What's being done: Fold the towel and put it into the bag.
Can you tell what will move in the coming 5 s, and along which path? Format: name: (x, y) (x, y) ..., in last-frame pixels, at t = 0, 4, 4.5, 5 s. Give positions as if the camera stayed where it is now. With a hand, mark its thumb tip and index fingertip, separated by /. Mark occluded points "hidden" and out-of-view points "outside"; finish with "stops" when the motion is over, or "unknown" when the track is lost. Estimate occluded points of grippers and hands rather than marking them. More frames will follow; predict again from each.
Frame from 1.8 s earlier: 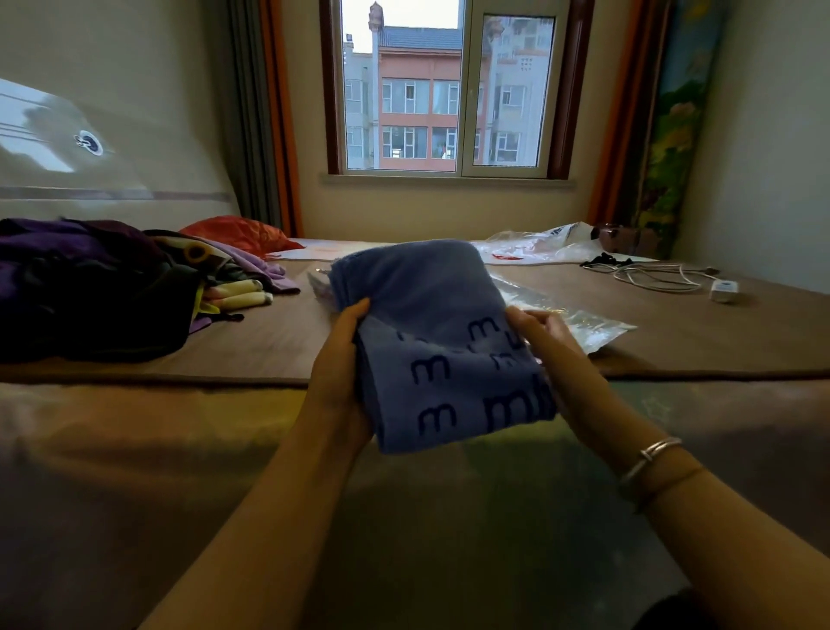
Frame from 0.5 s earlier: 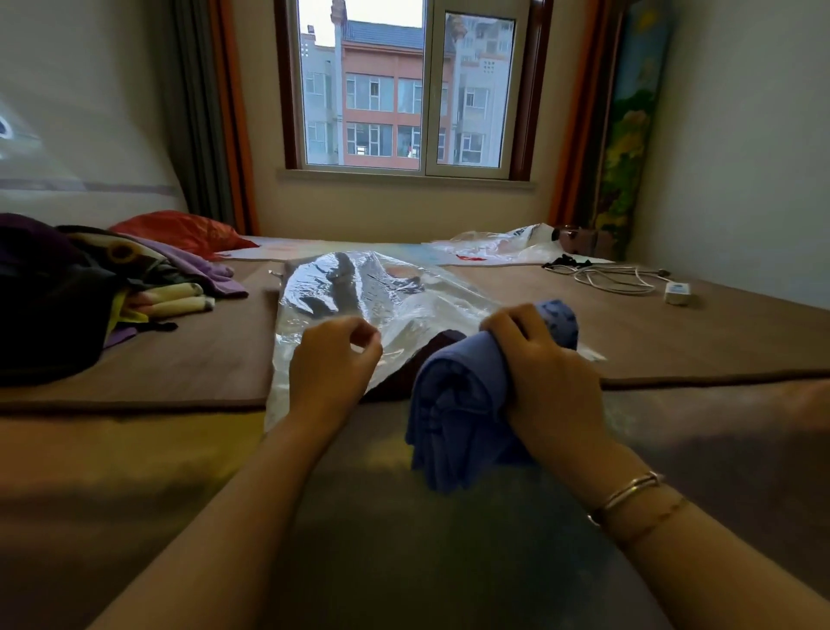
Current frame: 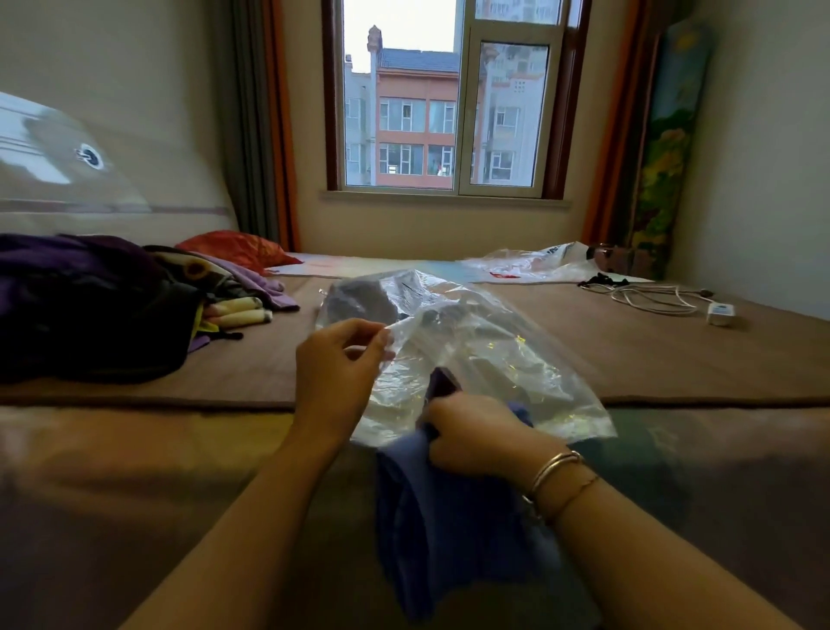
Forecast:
blue towel with letter pattern: (447, 507) hidden hidden (431, 286)
clear plastic storage bag: (447, 351) (447, 335) (443, 331) (434, 328)
left hand: (390, 330)/(390, 329) (429, 331)/(423, 310) (430, 299)/(416, 285) (421, 304)/(414, 299)

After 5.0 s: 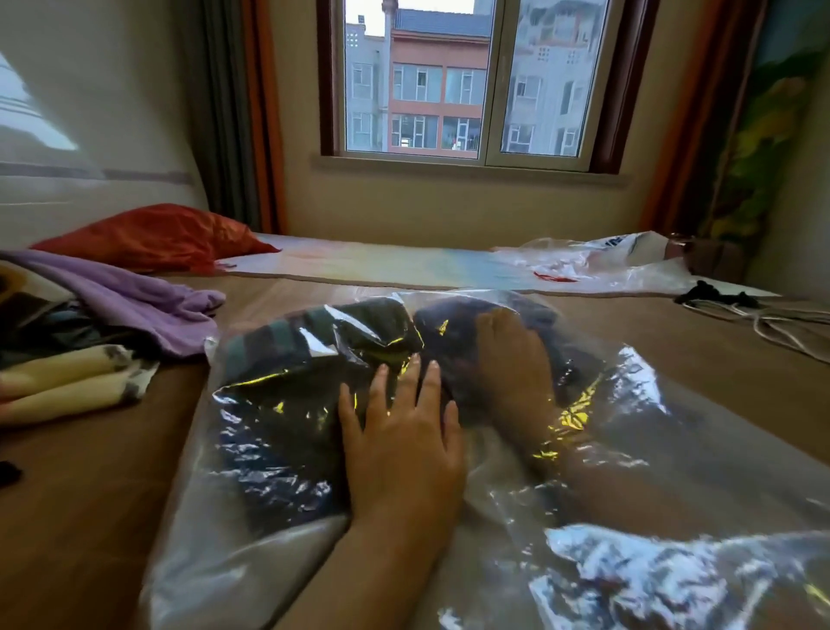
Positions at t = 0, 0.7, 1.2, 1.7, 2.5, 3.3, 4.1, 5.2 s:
blue towel with letter pattern: (473, 335) (467, 325) (462, 318) (462, 318) hidden hidden hidden hidden
clear plastic storage bag: (486, 461) (485, 452) (477, 459) (494, 472) (518, 396) stops
left hand: (457, 402)/(439, 371) (460, 436)/(442, 413) (457, 384)/(443, 347) outside/(369, 556) unknown

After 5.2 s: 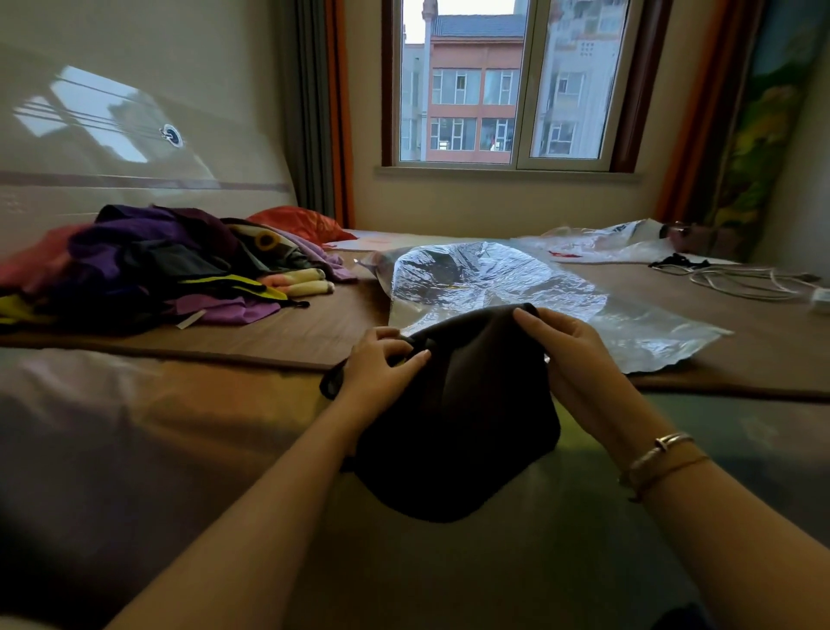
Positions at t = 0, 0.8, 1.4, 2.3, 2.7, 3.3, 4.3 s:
clear plastic storage bag: (532, 292) (532, 292) (532, 292) (532, 292) (532, 292) (532, 292) (495, 290)
dark gray and yellow towel: (454, 409) (471, 347) (474, 372) (495, 409) (531, 391) (629, 395) (556, 340)
left hand: (432, 348)/(421, 358) (313, 253)/(326, 243) (384, 308)/(364, 251) (487, 308)/(480, 279) (484, 311)/(476, 278) (529, 364)/(527, 317) (485, 299)/(489, 302)
right hand: (517, 314)/(503, 314) (635, 271)/(615, 262) (571, 320)/(574, 288) (490, 313)/(457, 286) (549, 319)/(548, 288) (651, 352)/(643, 344) (529, 345)/(520, 316)

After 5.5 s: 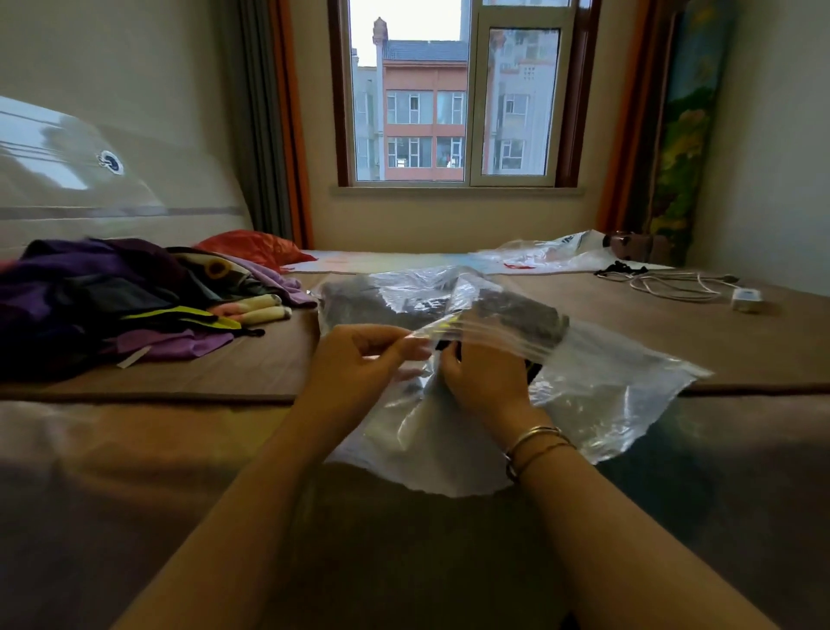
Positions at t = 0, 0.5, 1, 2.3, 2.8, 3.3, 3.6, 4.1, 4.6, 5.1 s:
clear plastic storage bag: (467, 370) (456, 348) (443, 335) (443, 347) (458, 354) (460, 358) (450, 344) stops
dark gray and yellow towel: (512, 335) (477, 293) (463, 275) hidden (464, 273) (464, 273) hidden hidden hidden hidden
left hand: (424, 340)/(430, 334) (408, 264)/(408, 267) (426, 299)/(415, 285) (425, 317)/(421, 298) (433, 313)/(422, 291) (420, 346)/(402, 325) (363, 384)/(347, 361) (192, 386)/(180, 361) (137, 391)/(138, 365) (159, 387)/(155, 362)

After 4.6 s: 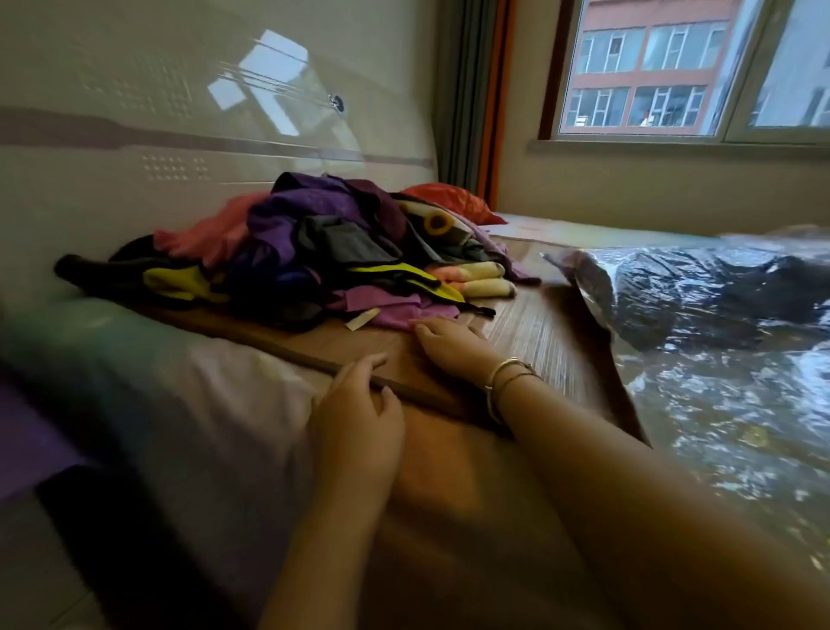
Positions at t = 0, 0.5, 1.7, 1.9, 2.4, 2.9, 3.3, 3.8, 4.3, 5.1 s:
dark gray and yellow towel: (363, 260) (363, 260) (558, 362) (669, 395) (676, 441) (649, 446) (671, 463) outside outside outside
left hand: (384, 381)/(385, 344) (413, 384)/(409, 347) (580, 412)/(542, 326) (668, 450)/(660, 417) (751, 497)/(673, 427) (702, 434)/(672, 401) (796, 489)/(749, 470) unknown
right hand: (415, 321)/(407, 325) (458, 336)/(447, 339) (731, 339)/(752, 334) outside outside outside outside unknown

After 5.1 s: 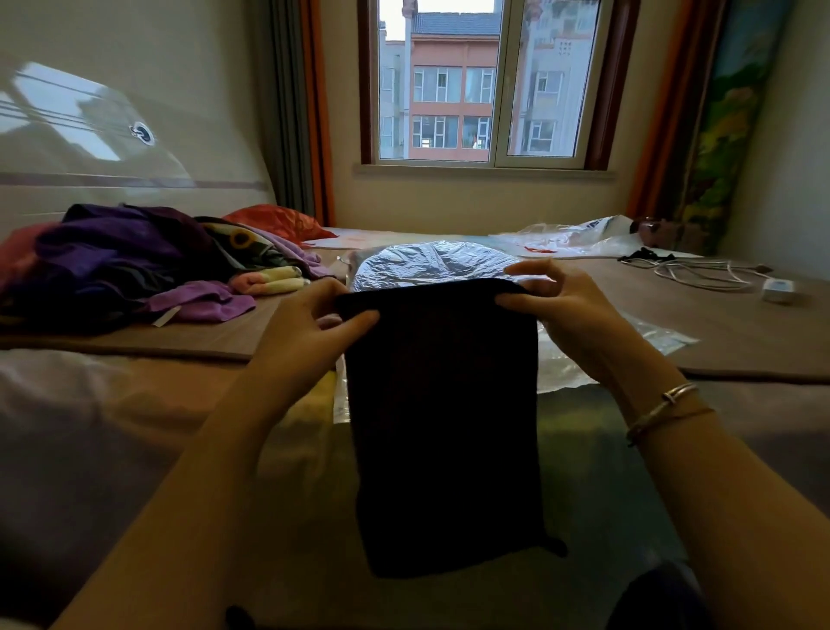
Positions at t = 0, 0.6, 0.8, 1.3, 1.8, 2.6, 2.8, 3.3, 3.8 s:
clear plastic storage bag: (454, 269) (454, 269) (454, 269) (454, 269) (454, 269) (454, 269) (454, 269) (454, 269) (493, 312)
dark gray and yellow towel: (447, 422) (498, 398) (490, 398) (459, 370) (453, 377) (446, 366) (461, 375) (594, 369) (555, 363)
left hand: (378, 311)/(373, 299) (434, 352)/(429, 354) (441, 381)/(446, 374) (373, 290)/(385, 279) (355, 297)/(362, 293) (404, 352)/(387, 342) (435, 337)/(415, 334) (485, 428)/(483, 351) (462, 293)/(462, 288)
right hand: (497, 302)/(500, 277) (529, 257)/(520, 255) (546, 269)/(533, 274) (505, 302)/(489, 309) (504, 300)/(513, 279) (502, 330)/(507, 320) (515, 351)/(512, 328) (612, 335)/(600, 319) (569, 341)/(557, 322)

